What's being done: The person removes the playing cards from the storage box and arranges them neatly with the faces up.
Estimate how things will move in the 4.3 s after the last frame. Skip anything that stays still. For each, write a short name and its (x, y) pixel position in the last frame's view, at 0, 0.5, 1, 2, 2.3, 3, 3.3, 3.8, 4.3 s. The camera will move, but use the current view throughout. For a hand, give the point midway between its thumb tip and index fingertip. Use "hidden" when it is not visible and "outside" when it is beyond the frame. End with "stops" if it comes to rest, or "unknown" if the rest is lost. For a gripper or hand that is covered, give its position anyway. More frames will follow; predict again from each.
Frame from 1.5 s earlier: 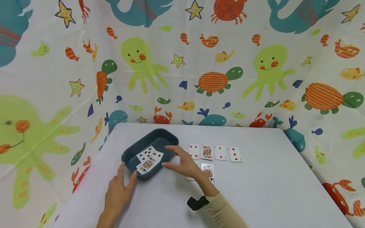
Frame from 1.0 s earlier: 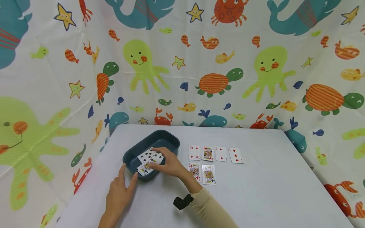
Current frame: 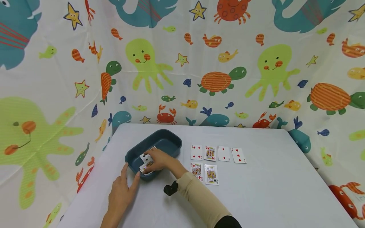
jack of spades playing card: (148, 167) (146, 167) (145, 166) (144, 164) (146, 158) (150, 157) (158, 158) (172, 157) (189, 163)
right hand: (140, 164) (141, 166) (142, 166) (141, 163) (139, 159) (140, 159) (147, 160) (162, 159) (179, 165)

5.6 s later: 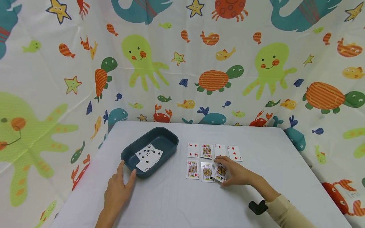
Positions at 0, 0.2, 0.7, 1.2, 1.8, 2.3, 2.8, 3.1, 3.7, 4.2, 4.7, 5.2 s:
right hand: (214, 173) (216, 175) (217, 175) (212, 169) (193, 156) (175, 153) (162, 151) (153, 151) (141, 152) (136, 156) (137, 160) (138, 163)

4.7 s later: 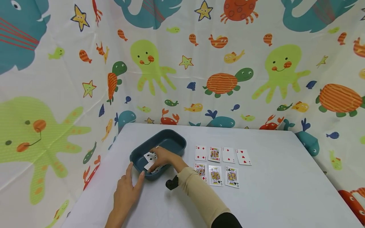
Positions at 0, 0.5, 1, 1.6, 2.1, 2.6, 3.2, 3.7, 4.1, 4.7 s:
ace of clubs playing card: (151, 165) (151, 164) (150, 163) (151, 158) (155, 157) (163, 159) (177, 160) (200, 167) (213, 172) (233, 177)
right hand: (145, 162) (146, 165) (145, 164) (143, 160) (146, 158) (155, 159) (169, 162) (192, 169) (205, 173) (225, 179)

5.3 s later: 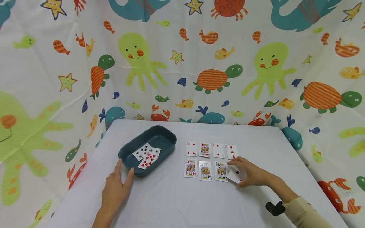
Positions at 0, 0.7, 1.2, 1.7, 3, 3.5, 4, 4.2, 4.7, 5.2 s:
right hand: (229, 177) (229, 175) (209, 160) (180, 150) (139, 154) (138, 158) stops

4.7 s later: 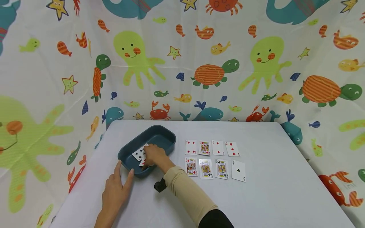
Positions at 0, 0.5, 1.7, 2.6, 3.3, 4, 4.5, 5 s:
ten of hearts playing card: (143, 163) (143, 162) (142, 154) (158, 160) (188, 183) (193, 195) stops
right hand: (139, 161) (139, 159) (135, 154) (150, 160) (179, 184) (185, 197) stops

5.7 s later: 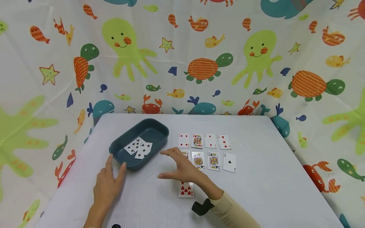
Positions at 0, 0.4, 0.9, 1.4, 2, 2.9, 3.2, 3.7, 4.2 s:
right hand: (155, 165) (144, 155) (137, 151) (132, 147) (129, 146) (132, 150) stops

